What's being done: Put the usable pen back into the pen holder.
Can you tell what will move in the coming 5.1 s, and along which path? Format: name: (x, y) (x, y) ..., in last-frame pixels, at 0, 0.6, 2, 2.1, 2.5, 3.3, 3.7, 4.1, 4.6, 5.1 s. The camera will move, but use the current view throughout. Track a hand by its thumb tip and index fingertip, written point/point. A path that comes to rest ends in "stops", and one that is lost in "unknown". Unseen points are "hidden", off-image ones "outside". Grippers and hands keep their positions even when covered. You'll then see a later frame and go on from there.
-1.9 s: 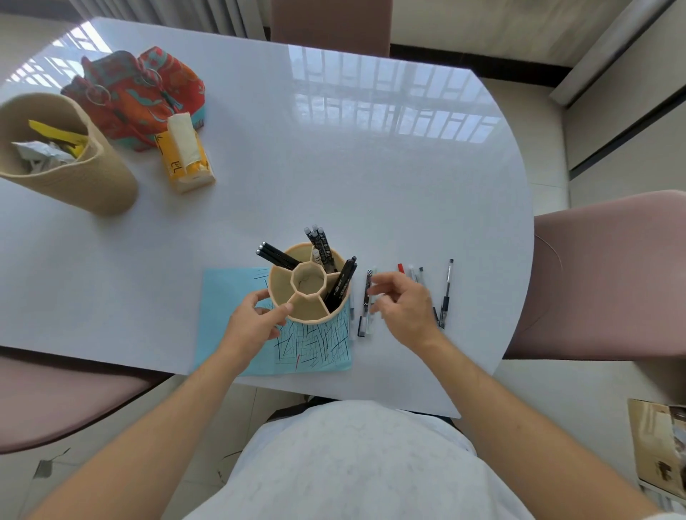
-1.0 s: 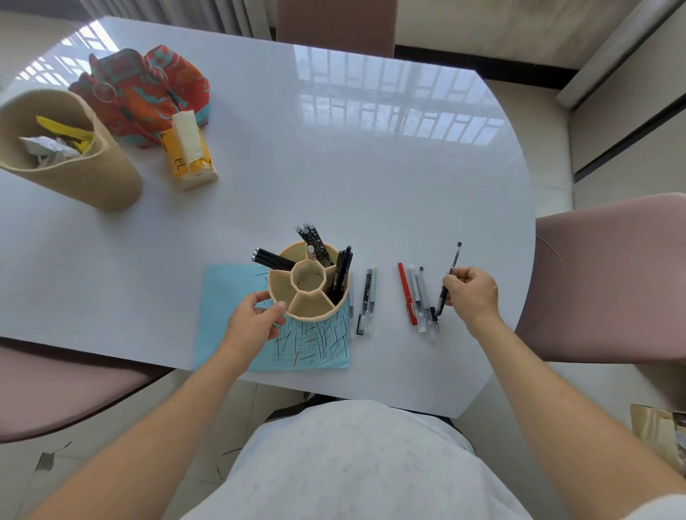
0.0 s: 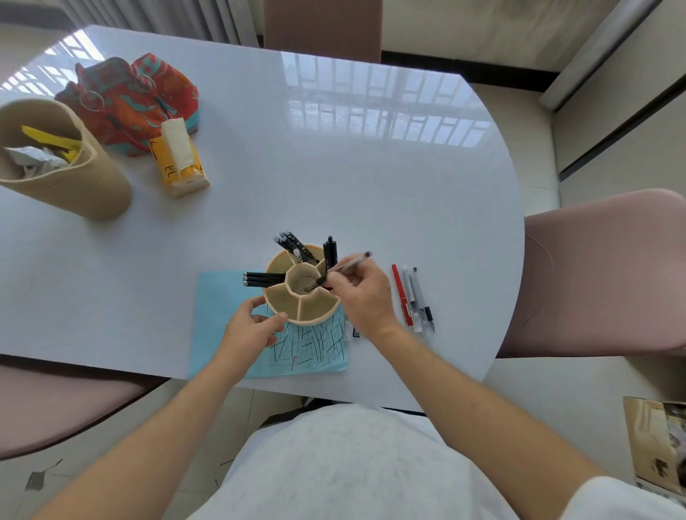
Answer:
clear pen with black grip: (339, 271) (306, 281) hidden hidden hidden hidden hidden hidden hidden hidden
clear pen with black cap: (422, 297) (429, 292) (316, 278) (309, 281) (309, 281) hidden hidden hidden hidden hidden
red pen: (402, 295) (402, 295) hidden hidden (389, 297) (364, 272) (338, 285) stops
bunch of gray pens: (412, 300) (412, 300) (412, 300) (412, 300) (412, 300) (412, 300) (412, 300) (412, 300) (411, 300) (387, 298)
left hand: (284, 312)/(268, 297) (285, 313)/(269, 298) (277, 321)/(268, 298) (268, 319)/(267, 298) (266, 293)/(271, 295) (272, 319)/(267, 294) (268, 319)/(265, 294) (267, 313)/(269, 293) (271, 304)/(273, 297) (272, 303)/(272, 296)
right hand: (332, 275)/(335, 270) (428, 291)/(436, 301) (328, 280)/(330, 269) (360, 277)/(359, 266) (396, 305)/(395, 308) (359, 283)/(357, 281) (375, 279)/(371, 271) (424, 313)/(418, 310) (412, 317)/(413, 318) (378, 303)/(388, 304)

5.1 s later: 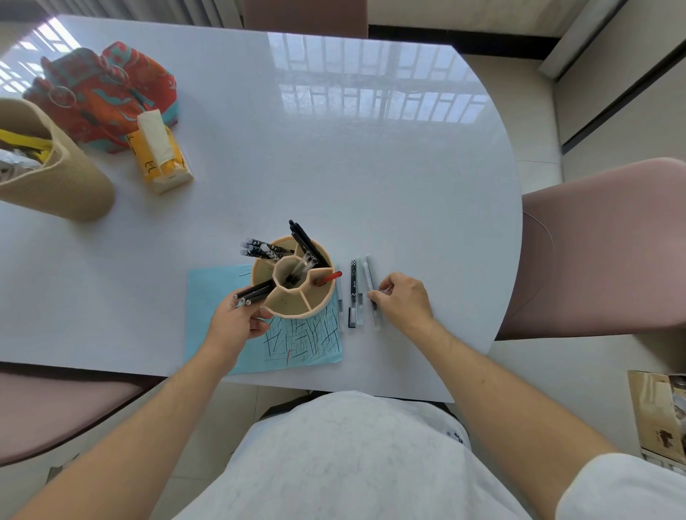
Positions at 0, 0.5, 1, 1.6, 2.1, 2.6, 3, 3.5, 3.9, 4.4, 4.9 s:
black patterned pen: (353, 293) (353, 293) (345, 292) (341, 291) (354, 251) (297, 204) (293, 241) stops
bunch of gray pens: (371, 292) (366, 285) (362, 296) (362, 296) (362, 296) (362, 296) (362, 296) (362, 296) (358, 280) (347, 281) (367, 280)
left hand: (262, 298)/(263, 290) (261, 298)/(264, 291) (263, 300)/(263, 292) (262, 296)/(264, 293) (263, 311)/(249, 295) (260, 300)/(257, 286) (254, 290)/(255, 279) (255, 291)/(259, 283) (254, 290)/(253, 280) (253, 291)/(255, 282) (254, 292)/(256, 285)
right hand: (371, 292)/(383, 292) (354, 294)/(381, 282) (346, 289)/(359, 301) (348, 290)/(345, 296) (355, 259)/(349, 256) (303, 207)/(296, 205) (311, 220)/(306, 220) (389, 287)/(399, 289) (355, 294)/(371, 282) (342, 298)/(366, 280) (380, 294)/(380, 288)

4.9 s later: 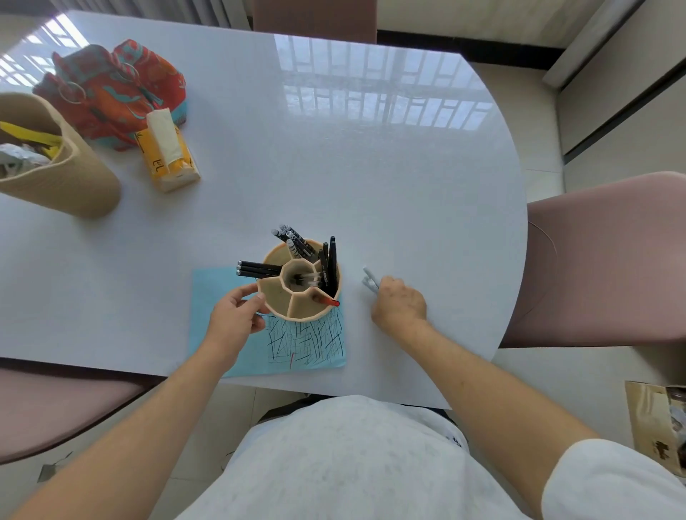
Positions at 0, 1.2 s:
bunch of gray pens: (375, 285) (322, 273)
left hand: (260, 294)/(262, 287) (298, 318)/(270, 299)
right hand: (384, 299)/(385, 293) (319, 261)/(322, 266)

